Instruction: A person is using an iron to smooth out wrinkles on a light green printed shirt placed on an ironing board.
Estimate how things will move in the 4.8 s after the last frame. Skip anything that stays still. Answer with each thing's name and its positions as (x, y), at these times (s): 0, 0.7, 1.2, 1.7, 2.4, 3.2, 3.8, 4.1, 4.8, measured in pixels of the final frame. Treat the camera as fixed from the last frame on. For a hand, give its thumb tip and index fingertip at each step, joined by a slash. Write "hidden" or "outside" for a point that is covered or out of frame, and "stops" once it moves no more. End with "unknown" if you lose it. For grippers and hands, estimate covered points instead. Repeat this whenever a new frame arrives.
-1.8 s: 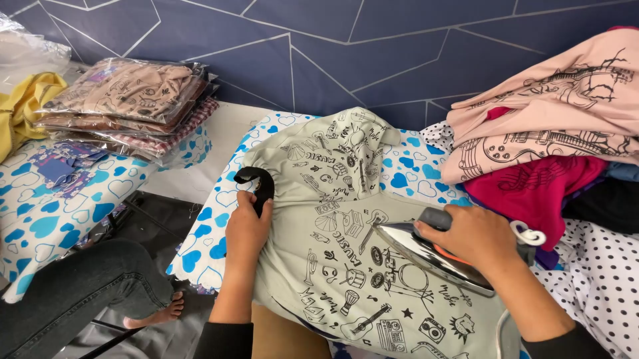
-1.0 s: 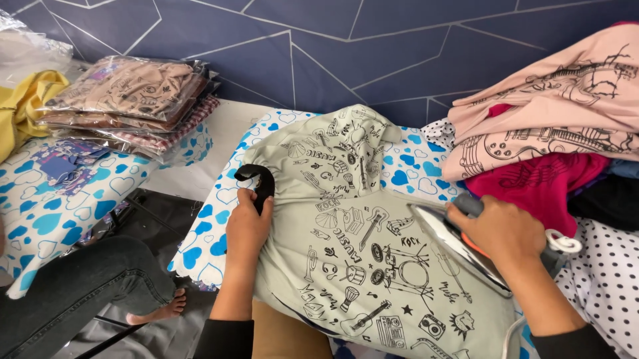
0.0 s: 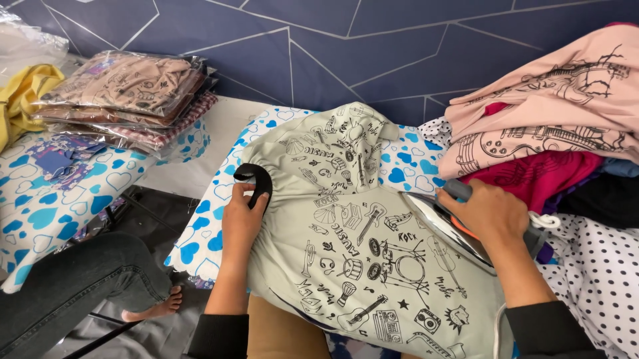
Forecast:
gray and orange iron: (466, 227) (448, 216) (438, 213) (418, 220) (391, 217) (360, 221) (369, 225) (429, 228) (573, 214)
light green printed garment: (359, 241) (358, 242) (358, 241) (358, 242) (356, 244) (353, 253) (349, 256) (354, 242) (362, 237)
left hand: (265, 194)/(255, 192) (272, 193)/(259, 189) (263, 179)/(249, 187) (275, 194)/(263, 196) (272, 191)/(259, 188) (271, 194)/(262, 194) (266, 196)/(252, 187) (267, 200)/(250, 188) (262, 200)/(247, 189)
right hand: (439, 189)/(469, 203) (416, 185)/(447, 188) (407, 188)/(441, 187) (398, 203)/(425, 194) (369, 199)/(398, 197) (334, 211)/(361, 197) (337, 208)/(367, 201) (391, 204)/(424, 204) (612, 200)/(613, 211)

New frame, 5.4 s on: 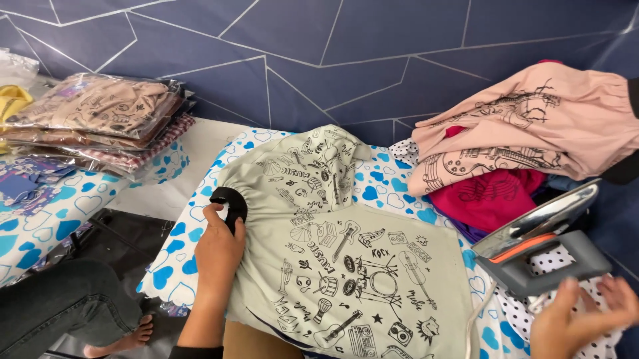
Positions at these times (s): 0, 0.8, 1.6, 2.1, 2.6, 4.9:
gray and orange iron: (539, 249) (539, 249) (539, 249) (539, 249) hidden (423, 225)
light green printed garment: (339, 254) (307, 260) (325, 263) (329, 251) (360, 239) (334, 264)
left hand: (237, 220)/(221, 212) (221, 242)/(209, 230) (247, 205)/(218, 199) (192, 219)/(192, 205) (201, 144)/(193, 134) (322, 193)/(325, 189)
right hand: (576, 284)/(618, 285) (429, 356)/(416, 324) (397, 207)/(413, 199) (498, 221)/(507, 209) (525, 173)/(560, 160) (461, 231)/(486, 215)

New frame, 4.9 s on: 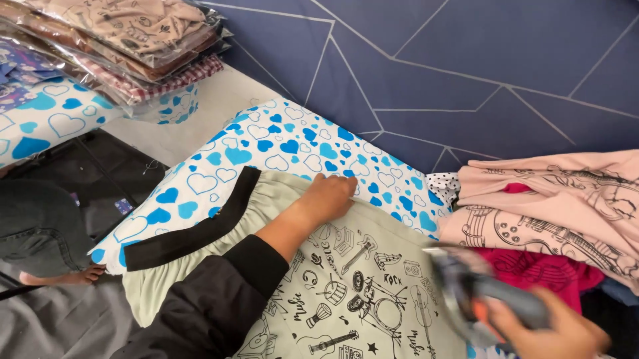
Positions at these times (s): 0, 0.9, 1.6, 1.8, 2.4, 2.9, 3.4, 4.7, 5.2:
gray and orange iron: (484, 299) (444, 258) (463, 257) (452, 266) (446, 258) (428, 240) (419, 230) (448, 264) (421, 259)
light green printed garment: (334, 279) (325, 267) (328, 270) (328, 271) (325, 270) (325, 270) (323, 269) (329, 279) (323, 283)
left hand: (346, 198)/(349, 195) (338, 188)/(334, 189) (333, 188)/(328, 188) (334, 185)/(329, 186) (334, 189)/(328, 185) (334, 182)/(324, 193) (323, 180)/(317, 174) (320, 179)/(312, 163) (281, 171)/(258, 170)
right hand: (493, 298)/(525, 289) (425, 240)/(453, 260) (433, 226)/(455, 243) (421, 246)/(444, 252) (414, 239)/(439, 245) (398, 219)/(422, 224) (385, 201)/(410, 213) (412, 241)/(438, 244) (387, 225)/(410, 232)

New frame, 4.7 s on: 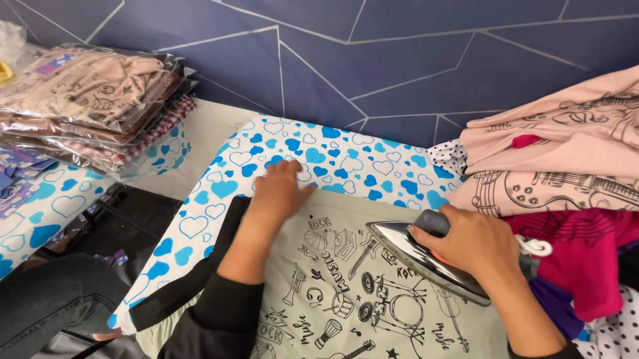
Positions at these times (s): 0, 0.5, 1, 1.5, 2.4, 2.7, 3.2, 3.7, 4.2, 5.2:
gray and orange iron: (439, 254) (406, 249) (364, 243) (331, 234) (345, 220) (373, 227) (412, 232) (436, 236) (458, 247) (480, 258)
light green printed garment: (344, 284) (338, 291) (332, 292) (325, 294) (321, 290) (327, 289) (332, 285) (338, 284) (338, 286) (343, 294)
left hand: (310, 187)/(299, 173) (266, 191)/(248, 196) (249, 189)/(242, 188) (252, 190)/(243, 191) (254, 193)/(244, 194) (252, 192)/(244, 193) (252, 192)/(245, 193) (251, 191)/(244, 192) (251, 192)/(246, 198) (251, 194)/(244, 202)
right hand: (410, 230)/(444, 225) (377, 221)/(409, 220) (330, 221)/(363, 218) (296, 212)/(326, 204) (312, 189)/(346, 188) (345, 191)/(379, 193) (390, 193)/(423, 200) (416, 193)/(446, 205) (436, 204)/(470, 217) (458, 211)/(496, 227)

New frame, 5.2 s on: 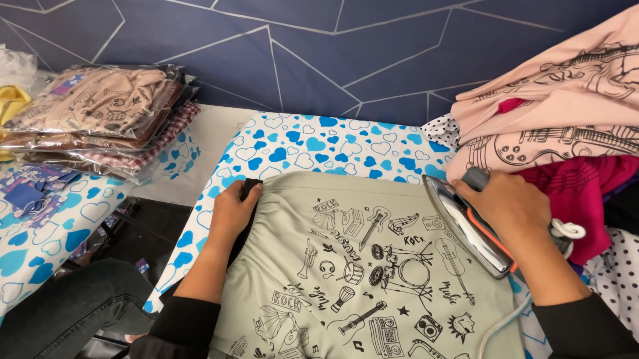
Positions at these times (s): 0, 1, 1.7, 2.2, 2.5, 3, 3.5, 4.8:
gray and orange iron: (479, 221) (465, 228) (450, 234) (449, 277) (449, 258) (413, 249) (444, 272) (472, 285)
left hand: (259, 185)/(254, 194) (263, 197)/(242, 204) (256, 192)/(240, 188) (257, 190)/(241, 187) (258, 190)/(242, 188) (255, 190)/(240, 187) (258, 191)/(243, 188) outside
right hand: (453, 179)/(492, 192) (436, 200)/(466, 196) (419, 214)/(447, 205) (431, 272)/(449, 251) (425, 244)/(445, 226) (380, 220)/(414, 217) (421, 255)/(441, 237) (454, 282)/(470, 256)

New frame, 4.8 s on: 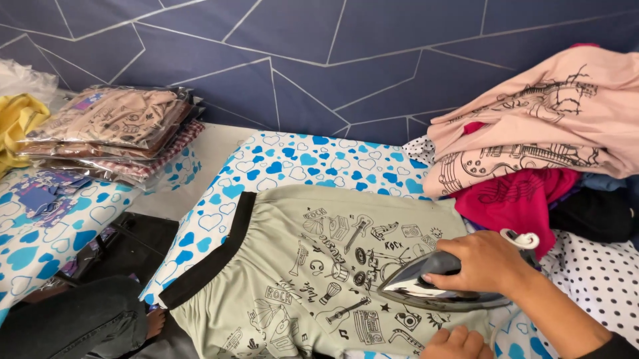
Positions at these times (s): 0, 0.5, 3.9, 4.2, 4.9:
gray and orange iron: (444, 281) (447, 283) (400, 230) (404, 231) (387, 229)
right hand: (429, 278)/(443, 256) (430, 281)/(448, 261) (369, 213)/(399, 202) (367, 214)/(395, 208) (356, 217)/(385, 207)

